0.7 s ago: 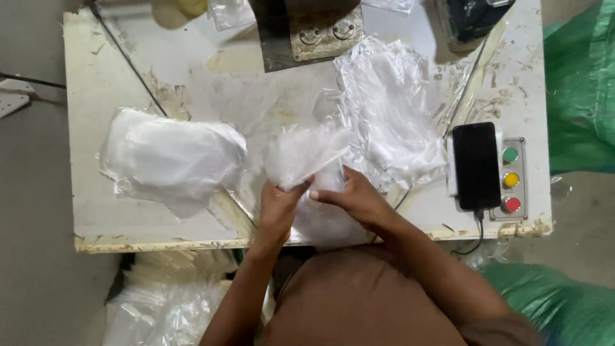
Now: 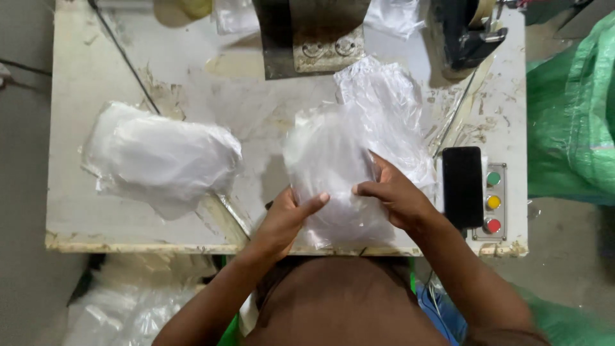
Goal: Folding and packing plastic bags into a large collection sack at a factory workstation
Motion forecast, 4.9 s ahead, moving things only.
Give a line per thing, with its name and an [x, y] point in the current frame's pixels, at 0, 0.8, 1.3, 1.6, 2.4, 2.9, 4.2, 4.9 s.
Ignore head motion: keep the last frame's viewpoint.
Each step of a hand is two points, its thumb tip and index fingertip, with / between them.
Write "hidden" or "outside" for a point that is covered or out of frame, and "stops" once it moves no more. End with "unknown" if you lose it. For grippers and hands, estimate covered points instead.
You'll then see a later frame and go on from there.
stack of clear plastic bags: [334, 178] [324, 255] [311, 240] [312, 201] [326, 172] [313, 165] [301, 197] [309, 188]
single clear plastic bag: hidden hidden hidden hidden [209, 196] [271, 193] hidden hidden
left hand: [325, 195]/[326, 186] [305, 268]/[317, 261] [305, 232]/[301, 229] [298, 203]/[293, 183] [194, 178]/[198, 176] [248, 207]/[261, 194] [318, 212]/[293, 175] [299, 196]/[292, 168]
right hand: [344, 193]/[342, 155] [350, 269]/[329, 236] [350, 236]/[333, 226] [341, 204]/[340, 198] [324, 184]/[337, 172] [323, 183]/[328, 168] [324, 185]/[326, 192] [318, 204]/[325, 165]

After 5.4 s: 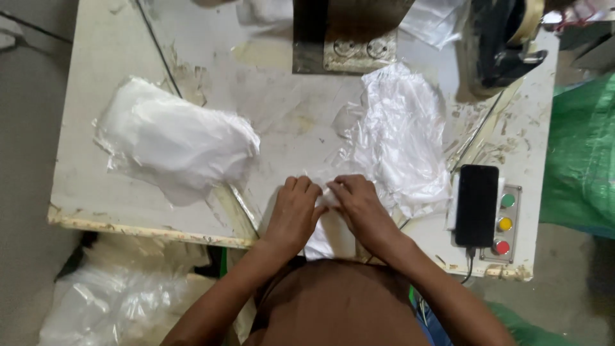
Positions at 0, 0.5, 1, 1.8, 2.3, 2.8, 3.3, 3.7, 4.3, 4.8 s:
stack of clear plastic bags: [329, 226] [333, 246] [332, 229] [328, 196] [346, 196] [323, 105] stops
stack of clear plastic bags: [404, 139] [404, 139] [404, 139] [404, 139] [404, 139] [392, 144] [394, 162] [387, 166] [346, 248] [347, 256]
left hand: [324, 209]/[317, 196] [324, 223]/[320, 222] [314, 205]/[325, 201] [321, 213]/[332, 205] [350, 219]/[360, 207] [366, 165]/[350, 137] [401, 169]/[388, 151] [393, 194]/[376, 180] [320, 273]/[310, 291] [322, 272]/[333, 269]
right hand: [332, 205]/[330, 188] [336, 226]/[330, 226] [379, 173]/[374, 150] [509, 96]/[496, 103] [363, 221]/[372, 218] [404, 149]/[437, 129] [400, 170]/[407, 159] [382, 184]/[391, 163] [393, 223]/[384, 201] [412, 244]/[397, 212]

